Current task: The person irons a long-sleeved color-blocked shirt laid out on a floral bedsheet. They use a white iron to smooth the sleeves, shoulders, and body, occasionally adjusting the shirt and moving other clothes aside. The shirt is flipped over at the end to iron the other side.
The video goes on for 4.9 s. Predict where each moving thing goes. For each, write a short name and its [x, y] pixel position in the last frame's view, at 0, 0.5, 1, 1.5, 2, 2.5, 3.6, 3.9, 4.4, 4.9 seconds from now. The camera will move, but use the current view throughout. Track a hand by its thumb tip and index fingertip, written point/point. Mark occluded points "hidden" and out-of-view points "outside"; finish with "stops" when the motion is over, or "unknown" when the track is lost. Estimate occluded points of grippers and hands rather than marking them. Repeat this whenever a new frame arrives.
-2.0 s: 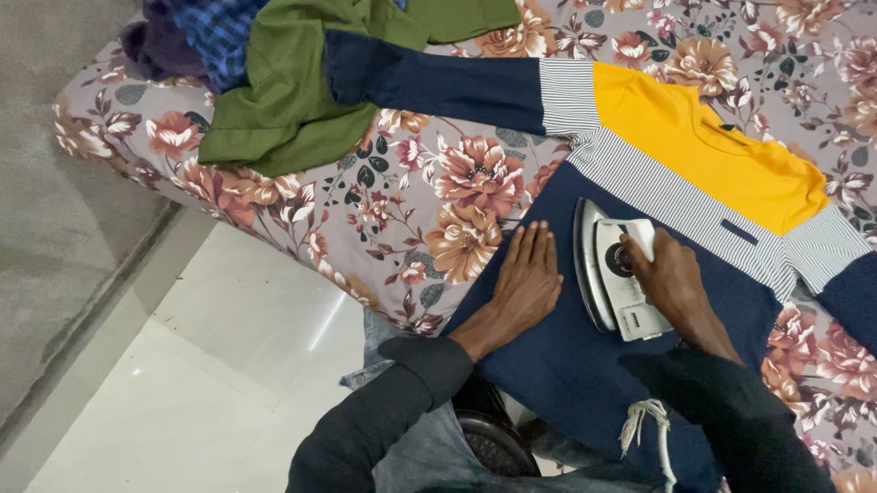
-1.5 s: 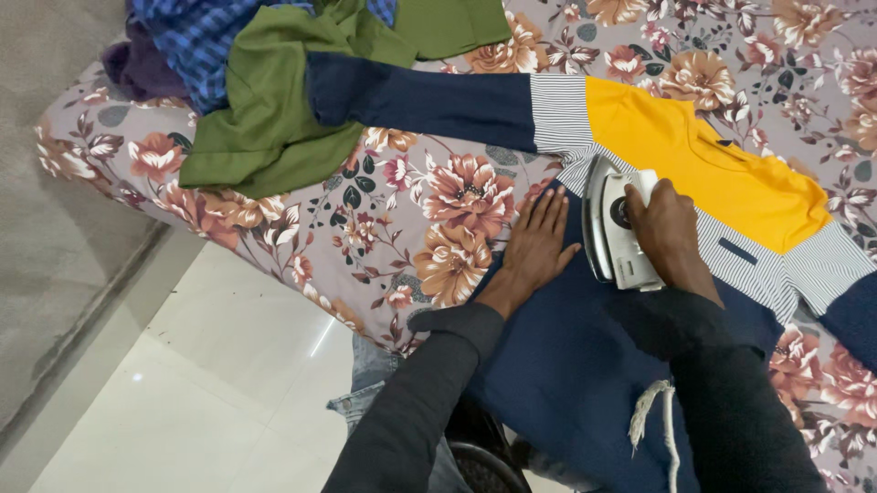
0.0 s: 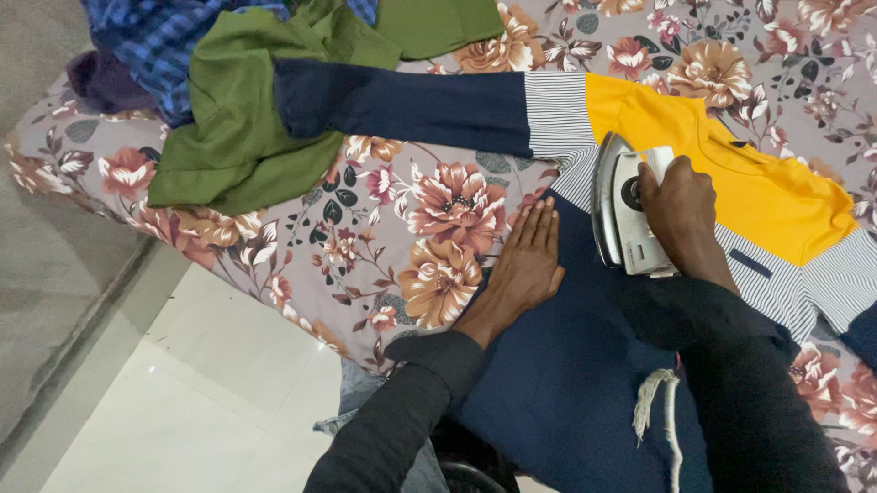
white corded clothes iron: [634, 208] [637, 199] [637, 209] [646, 190] [647, 182] [657, 165] [667, 171] [677, 160] [684, 164] [688, 167]
left hand: [558, 267]/[550, 212] [558, 265]/[552, 210] [575, 235]/[579, 194] [580, 200]/[574, 165] [581, 199]/[574, 165] [582, 201]/[575, 168] [578, 194]/[571, 159] stops
right hand: [640, 170]/[671, 184] [644, 162]/[674, 173] [643, 171]/[673, 184] [655, 154]/[683, 167] [657, 145]/[686, 155] [667, 127]/[696, 138] [679, 133]/[708, 144] [690, 119]/[721, 129] [699, 126]/[734, 133] [704, 130]/[735, 140]

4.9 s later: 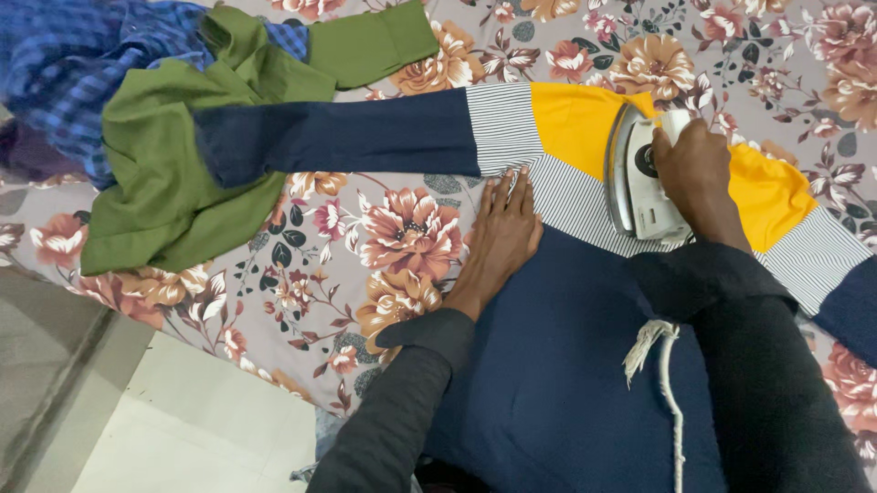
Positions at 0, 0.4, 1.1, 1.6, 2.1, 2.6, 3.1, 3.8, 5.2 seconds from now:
white corded clothes iron: [647, 173] [657, 169] [666, 198] [677, 227] [690, 244] [707, 252] [721, 247] [750, 269] [756, 238]
left hand: [536, 215]/[526, 181] [540, 216]/[530, 184] [541, 218]/[530, 186] [544, 218]/[533, 186] [544, 219]/[532, 185] [548, 220]/[535, 187] [542, 219]/[532, 187] [552, 225]/[541, 193] [545, 215]/[536, 179]
right hand: [656, 136]/[689, 141] [664, 132]/[702, 134] [674, 160]/[711, 162] [686, 195]/[722, 201] [701, 210]/[737, 219] [720, 219]/[759, 231] [734, 213]/[769, 228] [768, 236]/[805, 251] [778, 202]/[813, 214]

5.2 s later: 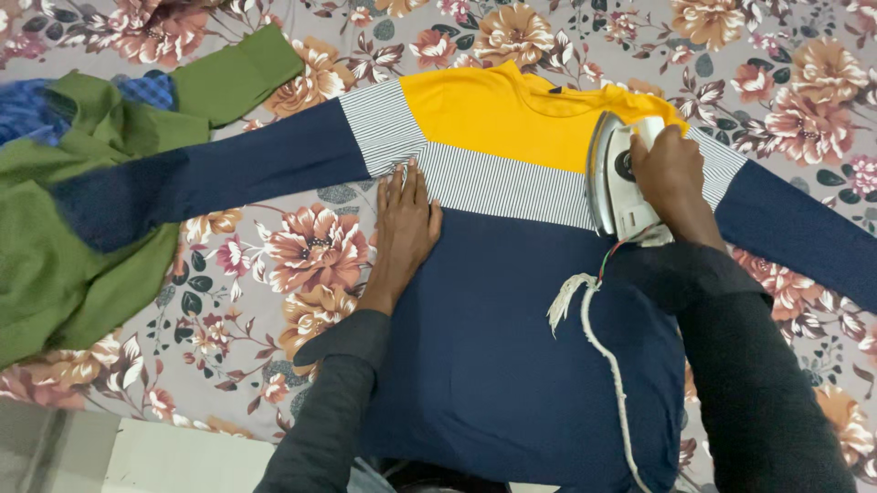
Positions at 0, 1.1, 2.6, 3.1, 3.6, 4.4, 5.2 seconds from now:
white corded clothes iron: [626, 178] [630, 184] [654, 200] [648, 196] [647, 188] [649, 165] [649, 151]
left hand: [434, 201]/[418, 169] [435, 204]/[420, 173] [434, 208]/[420, 176] [575, 191]/[596, 159] [607, 147]/[608, 106] [600, 137]/[597, 95] [587, 129]/[596, 89]
right hand: [633, 142]/[665, 146] [636, 150]/[669, 153] [659, 164]/[695, 166] [658, 159]/[691, 162] [657, 153]/[688, 156] [656, 128]/[693, 124] [655, 115]/[687, 110]

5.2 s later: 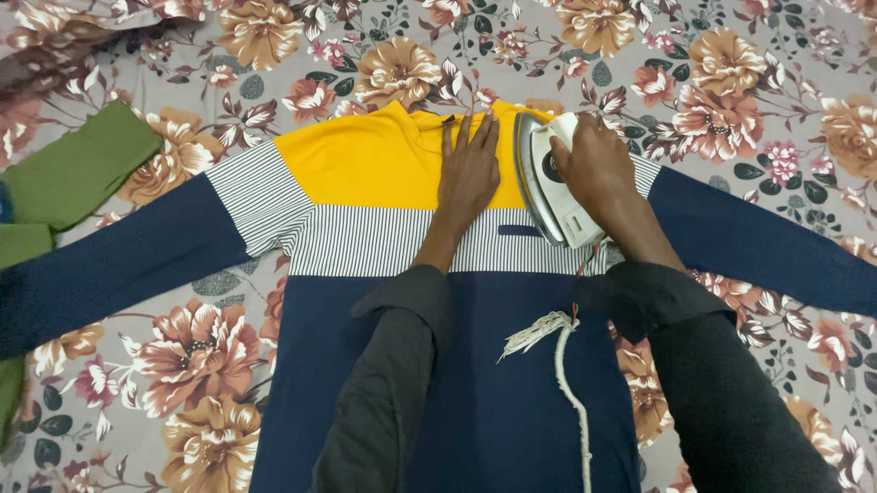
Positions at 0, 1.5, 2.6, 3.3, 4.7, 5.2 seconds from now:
white corded clothes iron: [555, 179] [593, 188] [680, 263] [841, 367] [657, 234] [664, 230]
left hand: [492, 160]/[494, 119] [510, 157]/[493, 117] [510, 159]/[493, 120] [647, 229]/[644, 181] [563, 195]/[536, 146] [559, 194]/[533, 146]
right hand: [554, 143]/[585, 134] [598, 150]/[634, 150] [698, 228]/[704, 243] [873, 353]/outside [667, 196]/[697, 200] [674, 189]/[704, 197]

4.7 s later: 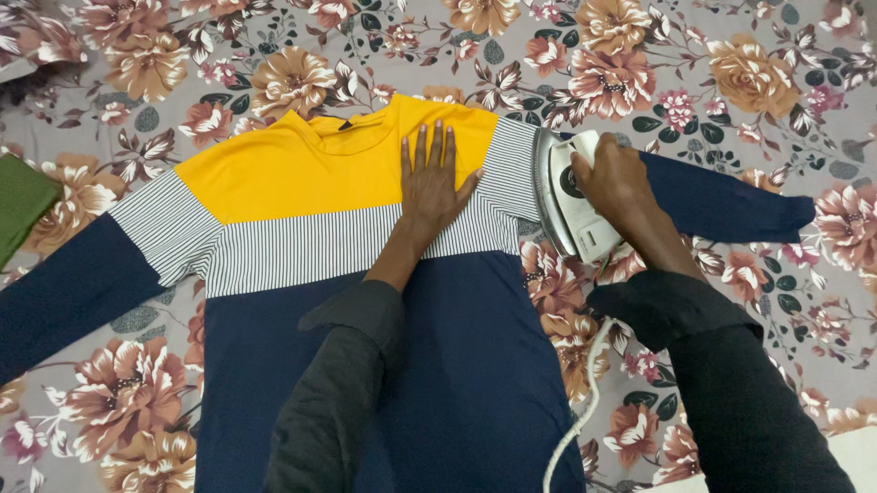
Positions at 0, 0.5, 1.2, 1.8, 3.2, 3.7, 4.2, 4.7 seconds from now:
white corded clothes iron: [574, 194] [578, 190] [517, 169] [579, 201] [642, 216] [648, 214] [647, 219] [667, 218]
left hand: [481, 172]/[448, 128] [477, 172]/[445, 128] [455, 169]/[443, 129] [479, 173]/[441, 125] [472, 169]/[434, 126] [469, 169]/[432, 123] [565, 192]/[565, 148] [562, 199]/[558, 157]
right hand: [575, 157]/[604, 156] [578, 149]/[608, 152] [509, 130]/[535, 123] [579, 164]/[612, 160] [646, 181]/[679, 184] [658, 181]/[690, 186] [659, 183]/[694, 186] [677, 182]/[712, 182]

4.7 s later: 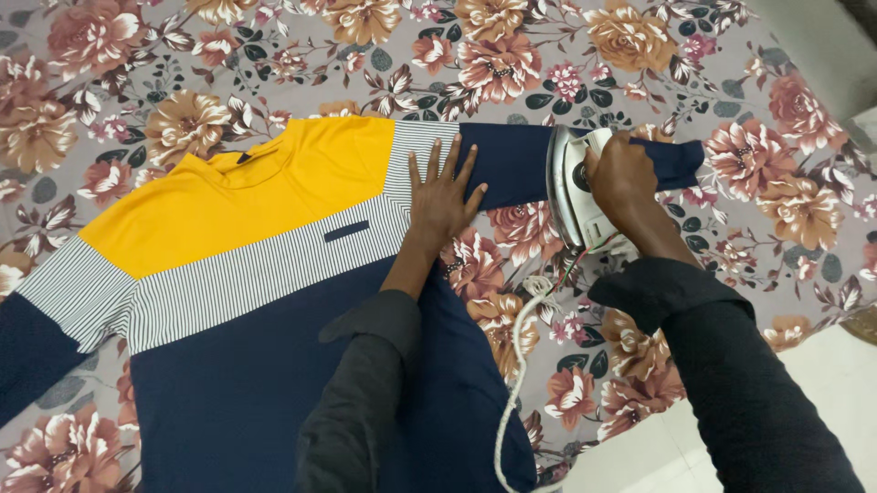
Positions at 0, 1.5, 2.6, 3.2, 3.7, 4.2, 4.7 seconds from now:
white corded clothes iron: [585, 189] [612, 204] [619, 225] [693, 232] [679, 276] [681, 273] [681, 280]
right hand: [587, 154]/[619, 149] [615, 172]/[648, 171] [622, 193]/[653, 190] [696, 252]/[704, 246] [666, 302]/[662, 300] [655, 310]/[662, 297] [657, 313]/[667, 303]

